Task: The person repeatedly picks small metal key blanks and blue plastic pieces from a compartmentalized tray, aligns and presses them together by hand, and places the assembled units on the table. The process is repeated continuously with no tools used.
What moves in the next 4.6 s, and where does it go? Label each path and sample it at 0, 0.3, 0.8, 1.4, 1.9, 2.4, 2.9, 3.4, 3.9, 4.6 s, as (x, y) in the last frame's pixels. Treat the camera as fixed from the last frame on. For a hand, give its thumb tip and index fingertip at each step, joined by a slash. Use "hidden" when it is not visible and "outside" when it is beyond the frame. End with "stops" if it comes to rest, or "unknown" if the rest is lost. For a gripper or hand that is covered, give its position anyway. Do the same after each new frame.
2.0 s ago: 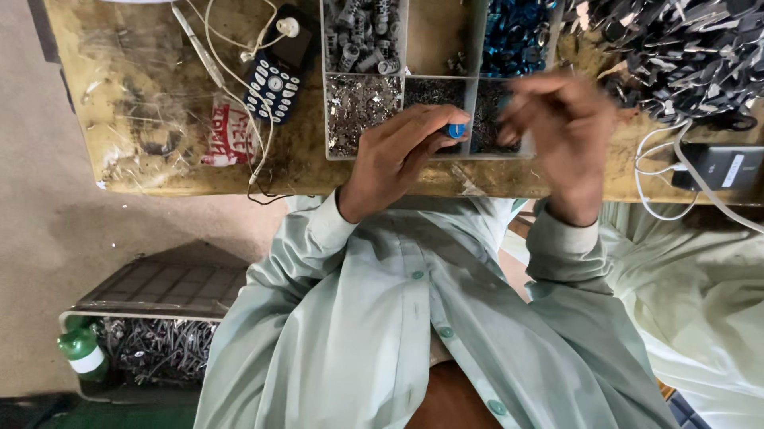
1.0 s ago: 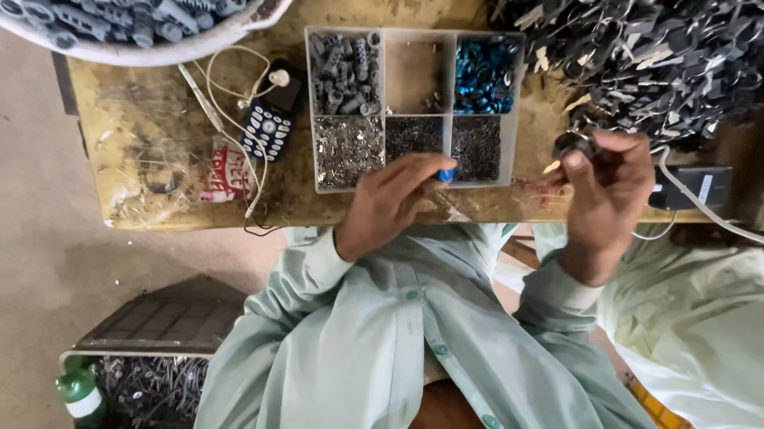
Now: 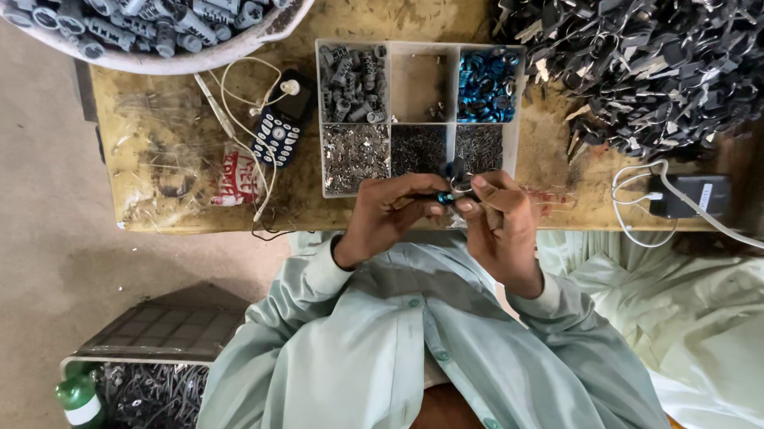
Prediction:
left hand: (437, 209)/(444, 187) (436, 201)/(441, 186) (376, 185)/(371, 180) (370, 179)/(362, 172) (387, 180)/(384, 164) (428, 178)/(430, 164) (429, 183)/(429, 178) (424, 179)/(428, 177) (428, 184)/(436, 184) (431, 187)/(433, 183)
right hand: (463, 199)/(481, 187) (440, 224)/(470, 188) (465, 142)/(483, 124) (432, 179)/(432, 169) (445, 169)/(443, 164) (445, 172)/(440, 175) (441, 173)/(435, 144) (479, 175)/(486, 172) (448, 190)/(454, 185) (446, 189)/(457, 185)

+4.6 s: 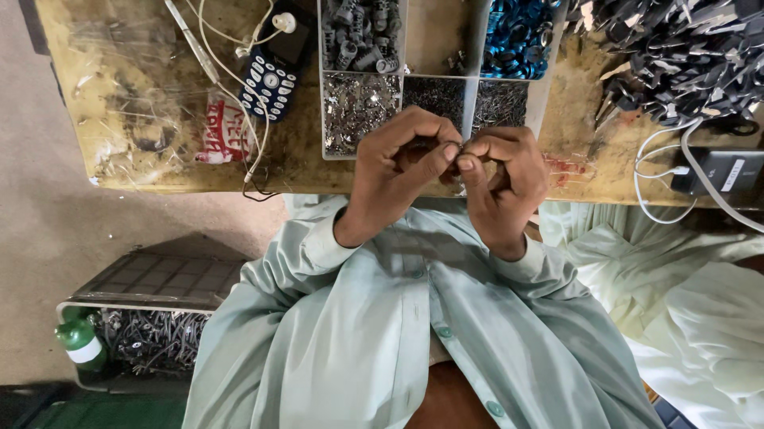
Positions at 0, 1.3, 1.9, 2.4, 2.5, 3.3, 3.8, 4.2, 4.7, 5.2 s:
tiny metal shutter plate: (460, 148) (445, 155) (426, 148) (418, 130) (416, 129) (437, 154) hidden hidden hidden hidden
grey plastic lock cylinder: hidden hidden hidden hidden (442, 88) (447, 151) (455, 133) (447, 136) (462, 140) (457, 159)
shiny blue round cap: hidden hidden hidden hidden hidden hidden hidden hidden (476, 140) (463, 160)
left hand: (450, 149)/(452, 144) (437, 159)/(446, 158) (425, 150)/(428, 150) (414, 132)/(419, 131) (409, 133)/(417, 128) (436, 156)/(429, 158) (445, 149)/(441, 132) (439, 141)/(447, 129) (443, 164)/(452, 151) (450, 164)/(469, 138)
right hand: (466, 151)/(479, 147) (453, 159)/(458, 159) (441, 36)/(437, 25) (411, 18)/(411, 2) (441, 76)/(433, 55) (457, 148)/(448, 130) (458, 140)/(463, 118) (523, 35)/(538, 25) (492, 139)/(487, 128) (472, 156)/(478, 131)

